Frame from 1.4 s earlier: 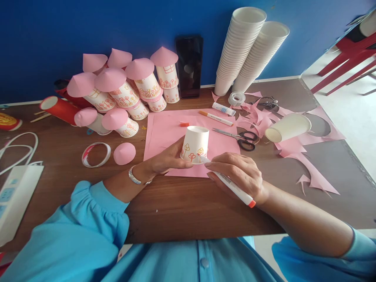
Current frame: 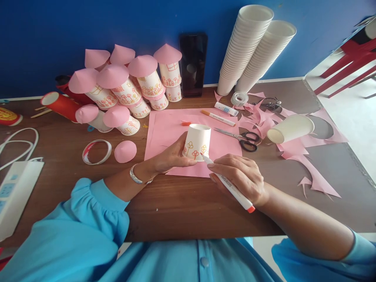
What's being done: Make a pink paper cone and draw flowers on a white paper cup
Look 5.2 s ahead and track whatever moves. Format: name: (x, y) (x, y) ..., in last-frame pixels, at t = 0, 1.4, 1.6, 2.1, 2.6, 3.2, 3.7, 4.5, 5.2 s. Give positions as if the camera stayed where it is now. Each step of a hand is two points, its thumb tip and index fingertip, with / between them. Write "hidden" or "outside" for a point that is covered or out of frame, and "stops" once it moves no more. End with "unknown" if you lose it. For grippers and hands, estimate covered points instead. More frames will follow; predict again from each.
white marker with red end: (229, 184) (241, 168) (234, 146) (231, 146) (227, 146) (237, 184) (231, 183) (231, 180) (229, 186)
left hand: (200, 164)/(204, 138) (194, 163)/(202, 136) (191, 162)/(203, 138) (197, 170)/(207, 139) (204, 170)/(204, 138) (198, 162)/(203, 139) (200, 163)/(205, 141) (200, 163)/(204, 140) (202, 165)/(204, 143)
right hand: (213, 173)/(209, 168) (223, 164)/(218, 155) (208, 167)/(223, 133) (206, 165)/(217, 134) (209, 161)/(218, 132) (223, 175)/(216, 168) (215, 173)/(212, 170) (216, 168)/(213, 165) (214, 175)/(208, 171)

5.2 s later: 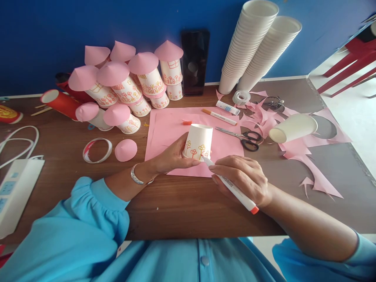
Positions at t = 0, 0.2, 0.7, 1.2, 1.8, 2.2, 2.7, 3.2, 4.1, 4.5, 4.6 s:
white marker with red end: (231, 186) (230, 184) (230, 185) (246, 161) (226, 144) (244, 158) (224, 188) (220, 186) (222, 189) (229, 192) (235, 188)
left hand: (203, 164)/(205, 142) (203, 165)/(205, 142) (205, 165)/(204, 143) (200, 166)/(205, 139) (204, 172)/(208, 139) (208, 162)/(198, 135) (205, 164)/(199, 136) (207, 165)/(200, 137) (206, 165)/(200, 138) (207, 161)/(198, 134) (205, 160)/(200, 137)
right hand: (215, 174)/(210, 170) (215, 173)/(210, 170) (215, 173)/(208, 170) (227, 162)/(226, 146) (205, 165)/(217, 134) (223, 163)/(223, 143) (210, 177)/(208, 175) (209, 177)/(205, 174) (210, 178)/(207, 179) (215, 181)/(212, 182) (220, 175)/(216, 176)

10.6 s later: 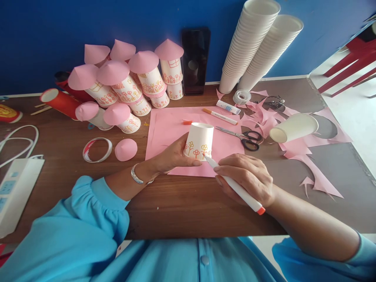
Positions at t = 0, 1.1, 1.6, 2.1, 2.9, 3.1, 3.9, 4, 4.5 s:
white marker with red end: (235, 186) (238, 141) (234, 141) (236, 146) (232, 178) (230, 178) (229, 176) stops
left hand: (205, 164)/(206, 142) (196, 163)/(211, 142) (205, 168)/(205, 130) (205, 164)/(204, 136) (204, 160)/(204, 139) stops
right hand: (218, 173)/(216, 173) (209, 165)/(225, 127) (210, 158)/(219, 129) (212, 162)/(222, 135) (218, 171)/(213, 166) (217, 170)/(213, 166) (215, 168)/(211, 164) stops

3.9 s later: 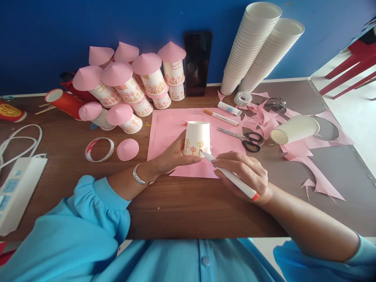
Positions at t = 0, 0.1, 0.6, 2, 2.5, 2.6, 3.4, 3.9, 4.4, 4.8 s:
white paper cup with drawn flowers: (197, 139) (197, 139) (197, 139) (198, 139) (198, 140) (198, 140) (192, 132) (191, 130) (193, 133) (195, 139)
white marker with red end: (230, 176) (230, 176) (231, 175) (229, 178) (228, 179) (229, 180) (231, 158) (207, 90) (200, 88) (208, 81)
left hand: (205, 160)/(205, 137) (205, 160)/(205, 137) (205, 159)/(205, 138) (206, 161)/(204, 138) (206, 163)/(205, 138) (206, 163)/(205, 138) (198, 147)/(200, 129) (193, 145)/(196, 127) (195, 150)/(197, 127) (202, 156)/(197, 129)
right hand: (217, 169)/(213, 165) (217, 169)/(213, 165) (217, 168)/(214, 163) (217, 171)/(211, 165) (215, 171)/(211, 166) (216, 172)/(212, 167) (223, 170)/(204, 162) (208, 94)/(200, 94) (202, 95)/(194, 93) (198, 101)/(196, 81)

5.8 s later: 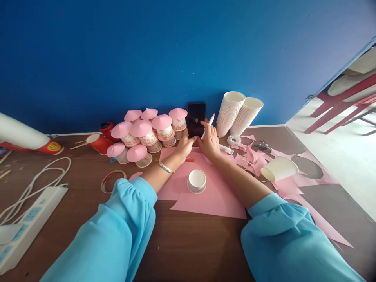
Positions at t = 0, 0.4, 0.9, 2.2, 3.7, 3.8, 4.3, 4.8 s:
white marker with red end: (208, 127) (208, 126) (211, 122) (209, 128) (209, 129) (208, 132) (207, 118) (212, 128)
right hand: (200, 137)/(200, 122) (201, 137)/(200, 123) (207, 134)/(201, 124) (206, 140)/(199, 127) (210, 135)/(200, 127) (209, 137)/(199, 131) (208, 124)/(200, 123) (203, 137)/(208, 140)

